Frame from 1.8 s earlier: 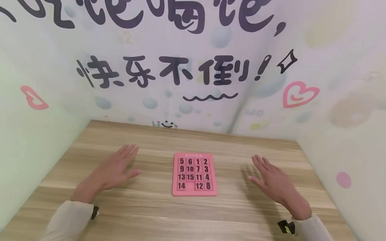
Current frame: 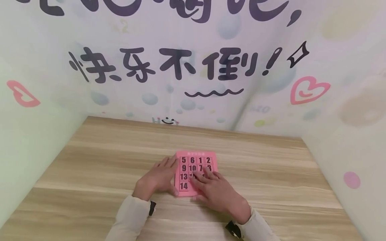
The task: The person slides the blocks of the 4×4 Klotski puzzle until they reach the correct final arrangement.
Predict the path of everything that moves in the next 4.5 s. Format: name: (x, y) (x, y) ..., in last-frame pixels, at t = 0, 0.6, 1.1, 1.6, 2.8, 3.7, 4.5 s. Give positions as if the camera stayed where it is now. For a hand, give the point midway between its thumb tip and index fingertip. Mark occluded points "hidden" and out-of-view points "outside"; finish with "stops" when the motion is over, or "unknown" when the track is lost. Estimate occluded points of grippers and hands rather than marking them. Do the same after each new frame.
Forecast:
pink number 15 tile: (192, 177) (192, 176) hidden hidden (193, 185) stops

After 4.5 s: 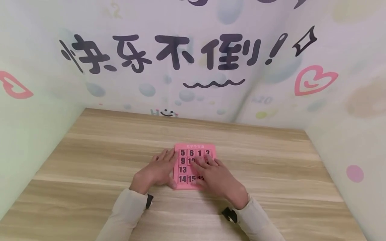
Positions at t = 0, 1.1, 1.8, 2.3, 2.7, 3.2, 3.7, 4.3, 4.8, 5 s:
pink number 10 tile: (191, 161) (191, 161) (191, 165) (191, 168) stops
right hand: (191, 171) (189, 172) (189, 176) (189, 178) (188, 180) (190, 176) (187, 162) (186, 163) stops

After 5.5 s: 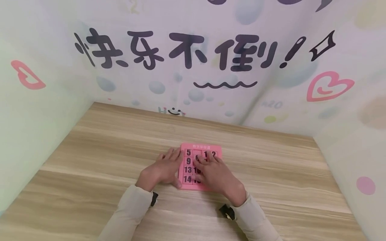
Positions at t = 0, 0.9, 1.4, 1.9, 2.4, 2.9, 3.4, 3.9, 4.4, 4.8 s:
pink number 1 tile: (206, 154) (206, 154) (206, 154) (205, 154) (205, 154) (202, 154) (200, 154) stops
right hand: (192, 168) (192, 171) (205, 160) (203, 161) (202, 162) (198, 162) (196, 162) (192, 162) (200, 160) (208, 161)

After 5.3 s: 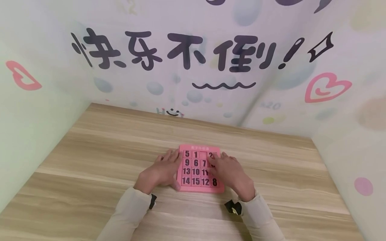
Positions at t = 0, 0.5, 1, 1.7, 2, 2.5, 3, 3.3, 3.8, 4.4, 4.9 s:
pink number 3 tile: hidden hidden hidden hidden hidden (214, 164) (214, 163) (214, 161) (213, 158) stops
right hand: (206, 163) (204, 164) (201, 163) (199, 163) (202, 162) (213, 170) (213, 170) (213, 168) (213, 165) (210, 163) (214, 166)

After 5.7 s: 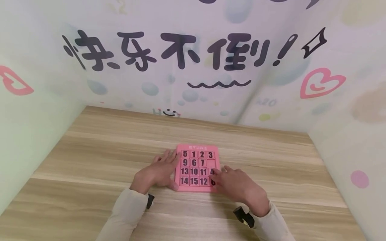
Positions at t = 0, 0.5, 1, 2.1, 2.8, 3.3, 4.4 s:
pink number 4 tile: (212, 171) (212, 169) (212, 168) (212, 163) stops
right hand: (211, 181) (211, 178) (210, 176) (211, 172) (213, 188) (215, 191) (212, 186)

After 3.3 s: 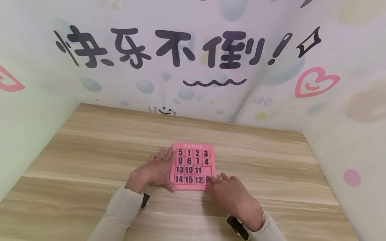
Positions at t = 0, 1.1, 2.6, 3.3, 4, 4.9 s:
pink number 8 tile: (208, 179) (207, 174) (207, 170) stops
pink number 12 tile: (198, 180) (198, 180) (198, 179) (198, 180) (201, 180) (207, 179)
right hand: (210, 190) (206, 184) (198, 191) (199, 190) (202, 188) (207, 186)

